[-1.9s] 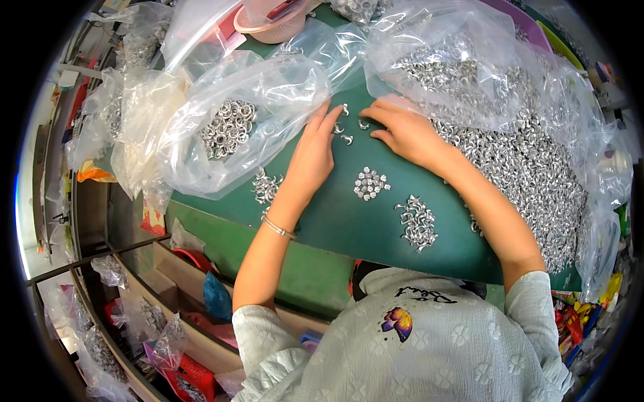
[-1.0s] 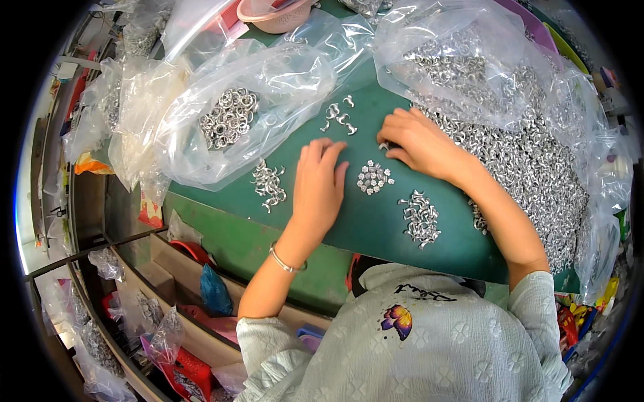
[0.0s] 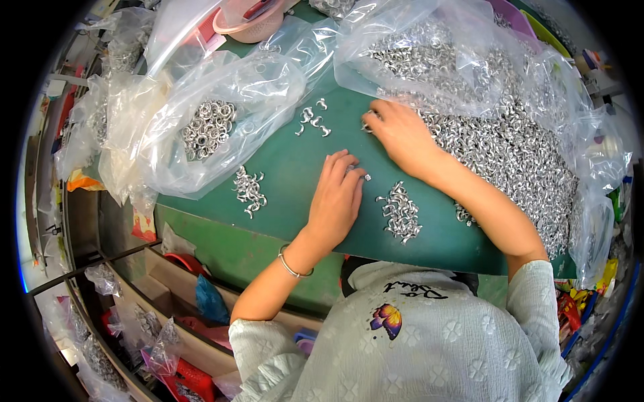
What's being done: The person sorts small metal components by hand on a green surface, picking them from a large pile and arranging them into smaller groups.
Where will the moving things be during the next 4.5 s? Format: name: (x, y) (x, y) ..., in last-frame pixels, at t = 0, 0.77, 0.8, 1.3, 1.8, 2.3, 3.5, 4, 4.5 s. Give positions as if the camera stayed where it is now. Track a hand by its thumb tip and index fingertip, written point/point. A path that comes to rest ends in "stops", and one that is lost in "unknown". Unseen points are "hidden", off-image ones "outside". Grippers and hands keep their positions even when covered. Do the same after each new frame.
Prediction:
left hand: (364, 185)/(366, 172) (335, 136)/(334, 128) (336, 135)/(334, 127) (315, 145)/(309, 143) (330, 167)/(327, 162) (384, 192)/(386, 187) (316, 180)/(311, 179) (301, 189)/(300, 175) (340, 173)/(340, 154)
right hand: (372, 133)/(368, 117) (384, 126)/(377, 113) (383, 121)/(376, 109) (341, 106)/(335, 93) (338, 120)/(337, 112) (385, 140)/(371, 121) (375, 166)/(369, 150) (361, 138)/(356, 113) (396, 153)/(386, 135)

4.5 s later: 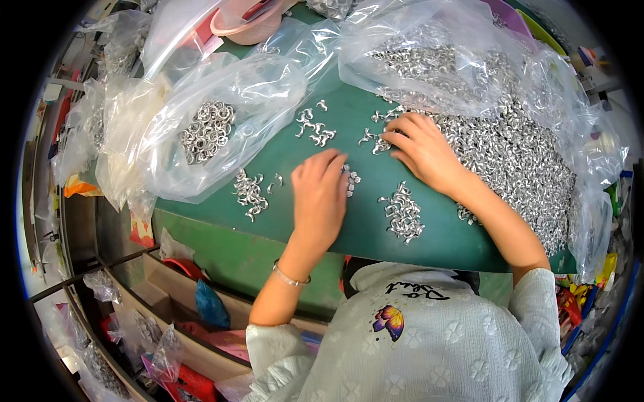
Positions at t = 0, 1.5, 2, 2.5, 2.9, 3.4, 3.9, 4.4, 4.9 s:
left hand: (342, 174)/(342, 155) (383, 171)/(386, 155) (330, 138)/(329, 127) (324, 128)/(324, 118) (338, 124)/(341, 113) (362, 148)/(360, 131) (365, 147)/(365, 137) (362, 154)/(367, 143) (350, 154)/(352, 149)
right hand: (397, 153)/(387, 135) (382, 124)/(383, 114) (360, 145)/(363, 140) (339, 120)/(345, 115) (369, 133)/(364, 119) (376, 126)/(372, 115) (396, 134)/(392, 123) (390, 156)/(388, 147) (391, 165)/(390, 158)

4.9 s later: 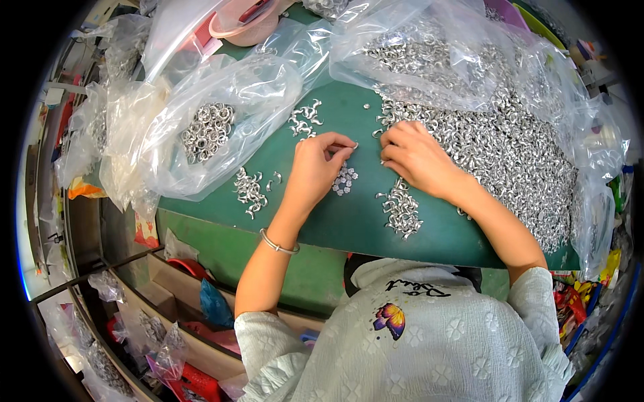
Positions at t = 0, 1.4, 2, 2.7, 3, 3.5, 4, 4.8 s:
left hand: (347, 152)/(349, 147) (377, 163)/(379, 153) (364, 141)/(368, 123) (341, 166)/(343, 154) (375, 152)/(377, 135) (361, 147)/(358, 140) (345, 147)/(341, 139) (356, 139)/(355, 127)
right hand: (388, 161)/(387, 155) (419, 159)/(417, 151) (392, 137)/(395, 133) (399, 174)/(397, 169) (394, 150)/(388, 138) (402, 129)/(400, 108) (390, 143)/(377, 126) (377, 133)/(372, 119)

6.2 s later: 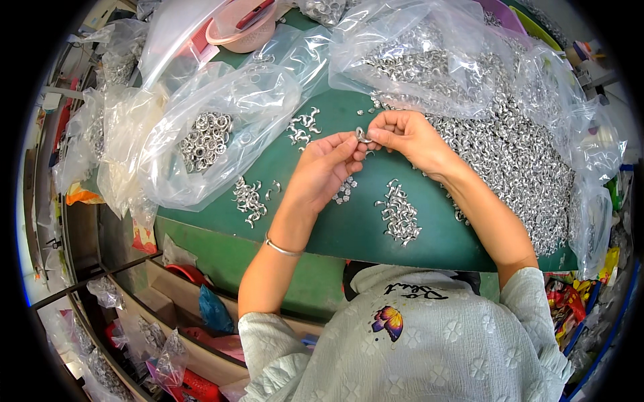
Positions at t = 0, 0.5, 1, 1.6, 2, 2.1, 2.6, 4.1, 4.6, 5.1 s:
curved silver metal piece: (360, 134) (369, 151) (368, 154) (344, 129) (341, 133) stops
curved silver metal piece: (364, 140) (372, 156) (375, 155) (366, 155) (350, 155) (353, 155) (352, 148) hidden hidden hidden
curved silver metal piece: hidden hidden hidden hidden hidden hidden hidden hidden (379, 155) (365, 157)
left hand: (353, 138)/(364, 135) (364, 157)/(371, 142) (368, 159)/(370, 146) (345, 133)/(343, 118) (357, 166)/(352, 141) (357, 164)/(353, 141) (350, 156)/(352, 143) (287, 186)/(286, 173) (367, 157)/(366, 134) (352, 166)/(352, 153)
right hand: (368, 136)/(364, 140) (375, 150)/(374, 152) (376, 153)/(373, 156) (371, 157)/(374, 151) (361, 158)/(361, 152) (370, 142)/(370, 133) (387, 150)/(383, 139) (379, 142)/(380, 132) (382, 160)/(381, 150) (394, 152)/(391, 146)

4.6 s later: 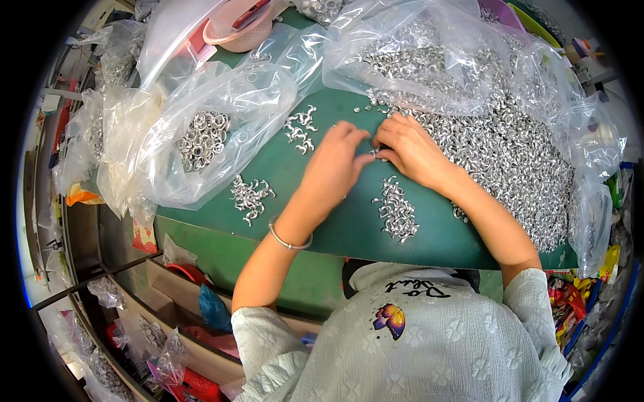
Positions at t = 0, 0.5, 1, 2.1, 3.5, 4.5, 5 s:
curved silver metal piece: (374, 153) (361, 155) (346, 151) hidden hidden hidden hidden
small silver metal piece: hidden hidden hidden hidden hidden (374, 169) (368, 157)
left hand: (362, 155)/(361, 132) (348, 164)/(348, 151) (337, 158)/(335, 149) (335, 154)/(336, 137) (314, 120)/(318, 99) (359, 172)/(360, 166) (346, 161)/(350, 149)
right hand: (379, 159)/(377, 148) (391, 150)/(387, 144) (388, 155)/(385, 148) (369, 142)/(363, 109) (367, 128)/(371, 119) (386, 177)/(374, 166) (375, 155)/(365, 147)

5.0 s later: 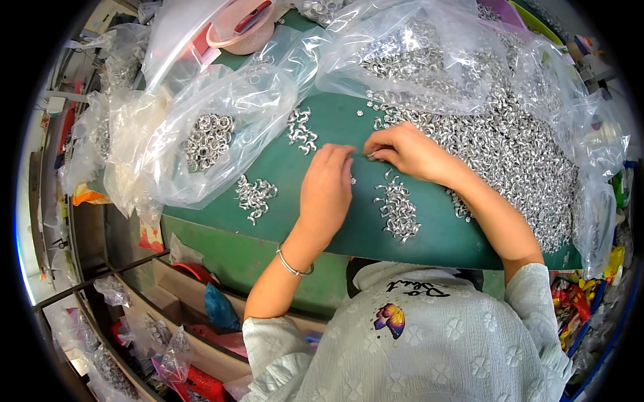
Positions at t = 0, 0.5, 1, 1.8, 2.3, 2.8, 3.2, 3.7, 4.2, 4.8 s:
small silver metal piece: (371, 157) (352, 157) (294, 162) hidden hidden hidden hidden hidden hidden hidden
left hand: (349, 161)/(353, 149) (345, 157)/(342, 150) (289, 165)/(285, 161) (370, 131)/(371, 121) (362, 142)/(366, 136) (378, 170)/(382, 166) (372, 184)/(387, 157) (391, 205)/(401, 178) (394, 207)/(404, 182) (353, 171)/(357, 160)
right hand: (378, 155)/(368, 146) (368, 157)/(354, 146) (389, 141)/(382, 124) (393, 135)/(388, 118) (384, 134)/(383, 131) (388, 140)/(387, 135) (409, 176)/(405, 167) (408, 174)/(399, 165) (416, 196)/(410, 188) (379, 172)/(374, 159)

